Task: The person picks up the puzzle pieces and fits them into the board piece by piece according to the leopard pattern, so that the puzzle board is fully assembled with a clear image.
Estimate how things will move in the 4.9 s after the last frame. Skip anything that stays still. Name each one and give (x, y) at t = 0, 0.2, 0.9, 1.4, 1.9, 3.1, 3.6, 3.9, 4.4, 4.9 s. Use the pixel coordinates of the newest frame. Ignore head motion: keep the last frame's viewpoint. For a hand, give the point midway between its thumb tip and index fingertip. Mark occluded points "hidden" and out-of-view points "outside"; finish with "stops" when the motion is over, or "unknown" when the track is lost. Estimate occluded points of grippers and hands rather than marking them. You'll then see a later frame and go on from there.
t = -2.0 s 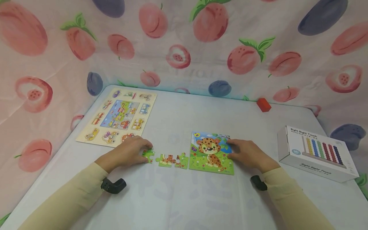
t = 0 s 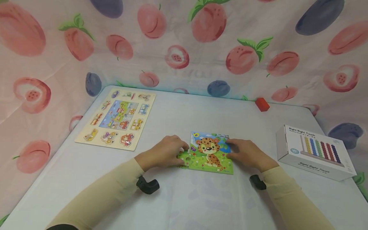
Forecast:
green grass puzzle piece: (183, 157) (187, 157) (195, 158) (198, 159) stops
left hand: (188, 157) (191, 158) (198, 159) (201, 159) (202, 159) (202, 160) (199, 158) (196, 158) (187, 157) (177, 157)

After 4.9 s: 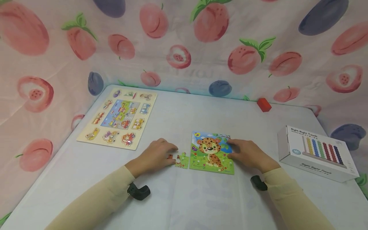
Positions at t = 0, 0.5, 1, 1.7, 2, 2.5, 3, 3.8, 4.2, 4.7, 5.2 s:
puzzle piece with leopard paws: (170, 159) (170, 159) (166, 160) (165, 161) (165, 161) (164, 161) (165, 160) (177, 155) (191, 157) (201, 160) (207, 160)
left hand: (178, 156) (169, 157) (165, 158) (163, 158) (163, 158) (161, 158) (161, 159) (174, 154) (188, 155) (199, 158) (203, 159)

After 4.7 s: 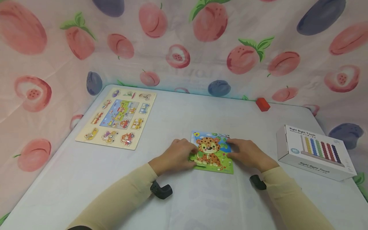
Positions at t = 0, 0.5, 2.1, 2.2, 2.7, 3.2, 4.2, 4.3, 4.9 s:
puzzle piece with leopard paws: (201, 159) (206, 159) (211, 160) stops
left hand: (198, 158) (203, 159) (209, 160) (209, 160) (210, 160) (210, 161) (208, 161) (207, 160) (199, 159)

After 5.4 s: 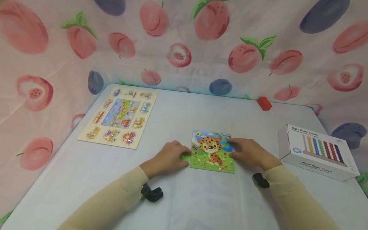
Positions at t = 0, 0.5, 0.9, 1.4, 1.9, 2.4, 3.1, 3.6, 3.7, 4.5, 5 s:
green puzzle piece with leopard tail: (185, 159) (182, 160) (180, 160) (179, 160) (178, 159) (183, 156) (197, 158) (208, 160) (210, 161) (220, 161) (223, 161)
left hand: (191, 159) (186, 160) (183, 158) (179, 158) (178, 159) (183, 156) (197, 158) (208, 161) (210, 161) (219, 161) (223, 159)

